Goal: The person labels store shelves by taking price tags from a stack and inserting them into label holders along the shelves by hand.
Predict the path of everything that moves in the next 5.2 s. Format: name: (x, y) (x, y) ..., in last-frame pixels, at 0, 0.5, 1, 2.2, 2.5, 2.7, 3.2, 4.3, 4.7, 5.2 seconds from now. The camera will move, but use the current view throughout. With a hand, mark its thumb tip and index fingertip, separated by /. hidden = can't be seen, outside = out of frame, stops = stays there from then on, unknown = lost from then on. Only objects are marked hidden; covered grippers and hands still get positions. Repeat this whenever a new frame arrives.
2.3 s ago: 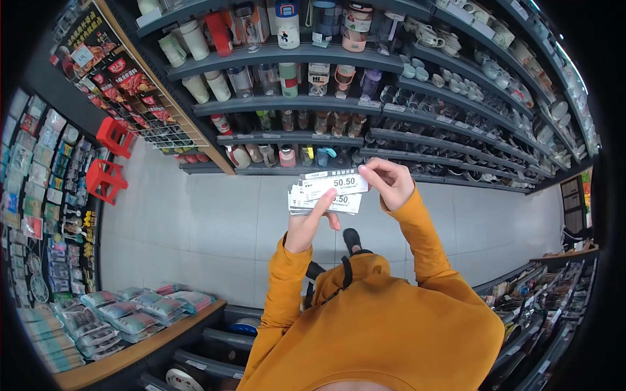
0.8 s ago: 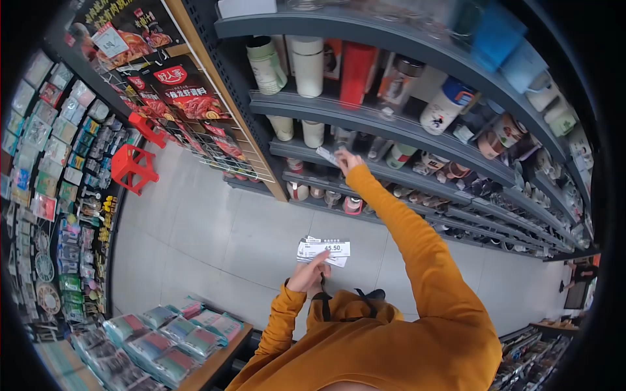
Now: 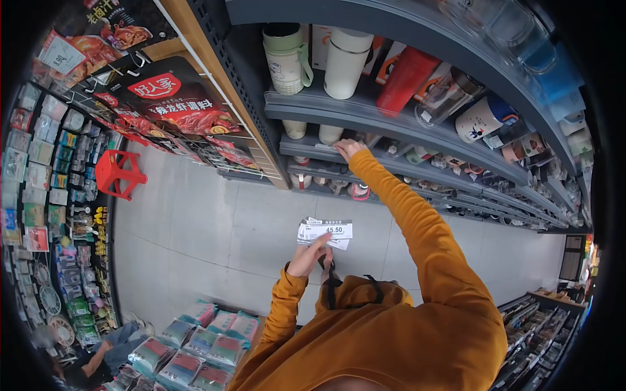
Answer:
stack of white price tags: (324, 234) (360, 245) (475, 319) (431, 327) (342, 292) (302, 270) (270, 245) (268, 240) (300, 246) (413, 310)
45.50 price tag: (327, 230) (370, 236) (485, 312) (463, 312) (366, 200) (309, 153) (293, 141) (292, 143) hidden hidden
2.50 price tag: hidden hidden hidden (438, 322) (349, 285) (312, 261) (276, 237) (273, 231) (309, 236) (427, 302)
left hand: (326, 237)/(331, 235) (370, 245)/(371, 231) (481, 320)/(483, 305) (438, 327)/(436, 318) (351, 290)/(349, 285) (308, 265)/(308, 263) (273, 241)/(275, 239) (273, 236)/(275, 236) (308, 241)/(309, 239) (426, 308)/(423, 301)
right hand: (337, 149)/(336, 146) (386, 195)/(382, 211) (497, 312)/(493, 313) (475, 312)/(479, 304) (378, 206)/(379, 199) (323, 157)/(323, 152) (303, 139)/(303, 137) (303, 146)/(303, 143) (348, 207)/(341, 216) (445, 303)/(444, 305)

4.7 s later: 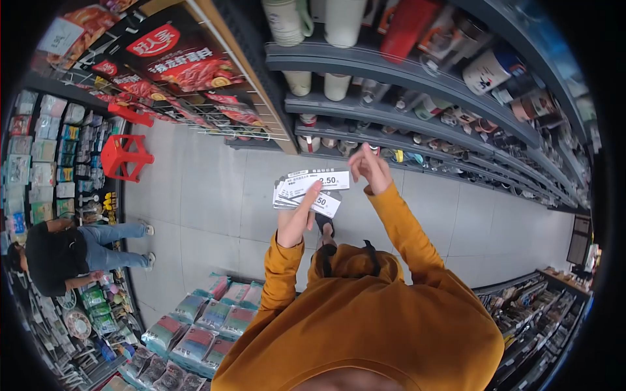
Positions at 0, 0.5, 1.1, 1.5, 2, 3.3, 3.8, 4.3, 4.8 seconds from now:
stack of white price tags: (308, 193) (431, 262) (485, 308) (489, 316) (500, 321) (520, 239) (514, 244) (507, 249) (519, 259)
2.50 price tag: (318, 181) (438, 245) (489, 294) (494, 302) (503, 304) (551, 201) hidden (554, 60) (555, 61)
3.50 price tag: hidden hidden hidden hidden hidden (521, 239) (515, 243) (508, 249) (526, 257)
left hand: (317, 185)/(318, 185) (445, 260)/(442, 253) (492, 308)/(491, 300) (497, 316)/(494, 310) (508, 318)/(506, 314) (522, 244)/(525, 229) (516, 248)/(519, 231) (510, 254)/(513, 235) (525, 260)/(522, 251)
right hand: (357, 152)/(350, 163) (465, 256)/(464, 259) (502, 302)/(498, 304) (502, 313)/(500, 309) (506, 318)/(504, 314) (560, 220)/(562, 212) unknown

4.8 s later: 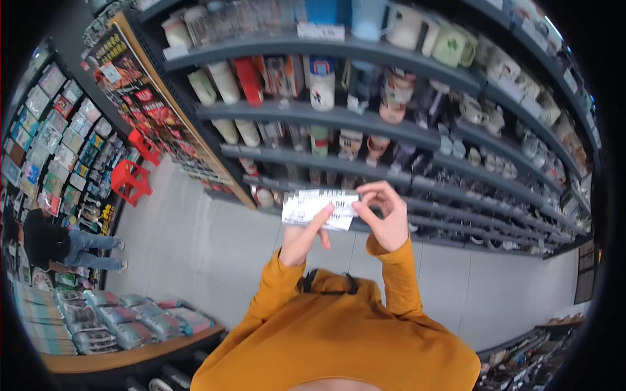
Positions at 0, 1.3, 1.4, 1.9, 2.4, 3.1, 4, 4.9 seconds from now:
stack of white price tags: (317, 210) (394, 280) (392, 273) (384, 243) (428, 262) (507, 307) (531, 243) (541, 250)
3.50 price tag: (326, 204) (398, 270) (396, 265) (389, 241) (436, 261) (508, 310) (540, 207) (530, 188)
2.50 price tag with torn corner: hidden hidden hidden hidden (427, 264) (506, 308) (532, 244) (541, 250)
left hand: (328, 210)/(329, 206) (400, 284)/(404, 276) (396, 277)/(401, 270) (387, 246)/(391, 246) (430, 264)/(433, 265) (509, 309)/(509, 307) (534, 244)/(532, 242) (543, 249)/(540, 246)
right hand: (355, 206)/(360, 193) (424, 279)/(425, 269) (421, 275)/(423, 264) (409, 251)/(410, 243) (455, 273)/(457, 268) (512, 321)/(513, 316) (548, 214)/(546, 211) (540, 191)/(537, 188)

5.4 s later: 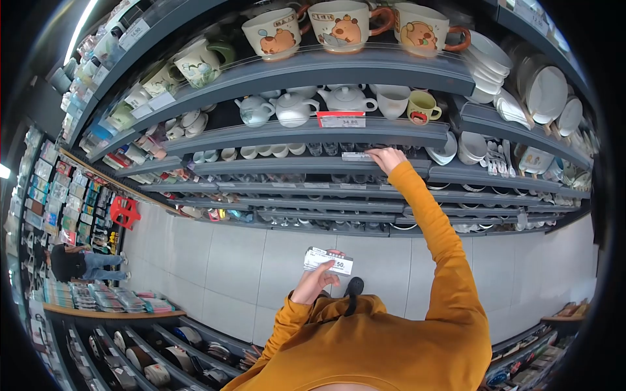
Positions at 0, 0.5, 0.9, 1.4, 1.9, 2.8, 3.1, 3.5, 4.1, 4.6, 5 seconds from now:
stack of white price tags: (328, 262) (325, 263) (309, 269) (252, 286) (201, 301) (191, 323) (193, 323) (193, 324) (202, 319) (238, 302) (272, 289)
2.50 price tag with torn corner: (329, 262) (328, 262) (313, 267) (263, 281) (212, 296) (160, 283) (166, 282) (174, 281) (222, 286) (293, 223) (321, 154)
31.00 price tag: hidden hidden hidden hidden hidden (192, 323) (193, 322) (193, 323) (203, 318) (239, 302) (273, 288)
left hand: (332, 262)/(338, 254) (330, 267)/(337, 258) (312, 272)/(320, 264) (254, 288)/(263, 281) (200, 305)/(209, 298) (186, 320)/(201, 314) (188, 319)/(202, 316) (192, 321)/(201, 321) (202, 321)/(209, 315) (237, 305)/(248, 297) (273, 291)/(284, 280)
right hand: (370, 154)/(368, 151) (367, 170)/(366, 155) (347, 235)/(347, 232) (267, 288)/(275, 284) (205, 302)/(210, 302) (152, 298)/(157, 296) (159, 298)/(164, 296) (168, 297)/(172, 294) (217, 302)/(218, 291) (296, 234)/(300, 228) (327, 156)/(329, 152)

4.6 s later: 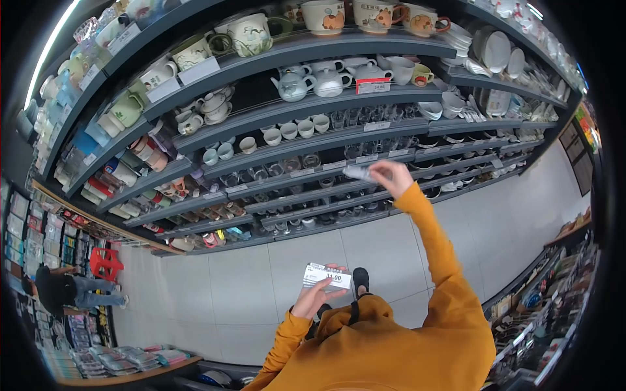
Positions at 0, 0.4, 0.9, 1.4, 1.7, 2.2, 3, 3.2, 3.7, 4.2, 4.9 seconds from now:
stack of white price tags: (327, 278) (364, 242) (369, 219) (371, 213) (357, 202) (362, 180) (269, 219) (227, 236) (199, 246) (223, 200) (232, 176)
2.50 price tag with torn corner: (360, 173) (351, 122) (347, 131) stops
31.00 price tag: (328, 277) (362, 243) (367, 221) (368, 215) (354, 204) (365, 177) (286, 206) (244, 223) (214, 183) (206, 50) (199, 54)
7.80 price tag: hidden hidden hidden hidden hidden hidden hidden hidden (199, 245) (223, 198) (232, 175)
left hand: (330, 279)/(335, 267) (368, 240)/(368, 230) (374, 218)/(372, 209) (374, 211)/(373, 202) (361, 199)/(355, 189) (371, 175)/(365, 163) (276, 213)/(281, 203) (230, 232)/(237, 222) (200, 245)/(203, 231) (223, 201)/(230, 184) (232, 176)/(238, 164)
right hand: (374, 174)/(374, 170) (362, 119)/(361, 117) (357, 123)/(354, 123) (358, 123)/(355, 122) (364, 141)/(364, 143) (385, 170)/(386, 165) (299, 199)/(299, 192) (250, 221)/(251, 212) (219, 189)/(222, 180) (213, 47)/(213, 41) (208, 47)/(207, 43)

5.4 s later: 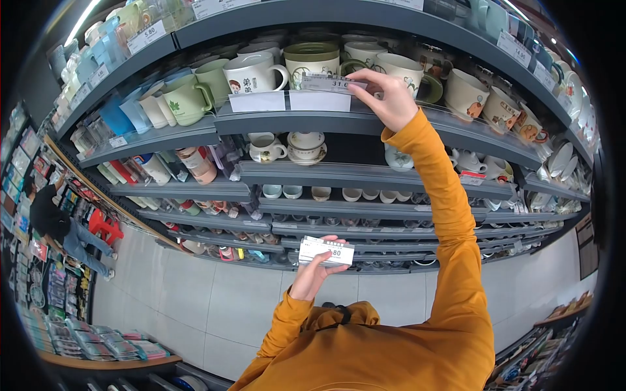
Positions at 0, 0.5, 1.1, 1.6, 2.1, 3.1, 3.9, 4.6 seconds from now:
stack of white price tags: (326, 252) (325, 255) (321, 265) (305, 298) (284, 355) outside outside outside
31.00 price tag: (328, 83) (329, 81) (324, 92) (323, 101) stops
7.80 price tag: (327, 251) (326, 254) (322, 264) (306, 297) (292, 351) (449, 374) (470, 370) (503, 364)
left hand: (330, 252)/(335, 237) (330, 256)/(335, 239) (323, 266)/(330, 249) (308, 299)/(315, 281) (291, 357)/(294, 345) outside outside outside/(435, 385)
right hand: (352, 88)/(350, 82) (351, 79)/(345, 81) (339, 87)/(340, 81) (361, 183)/(363, 183) (303, 358)/(308, 352) (453, 385)/(460, 372) (475, 378)/(480, 365) (506, 371)/(512, 357)

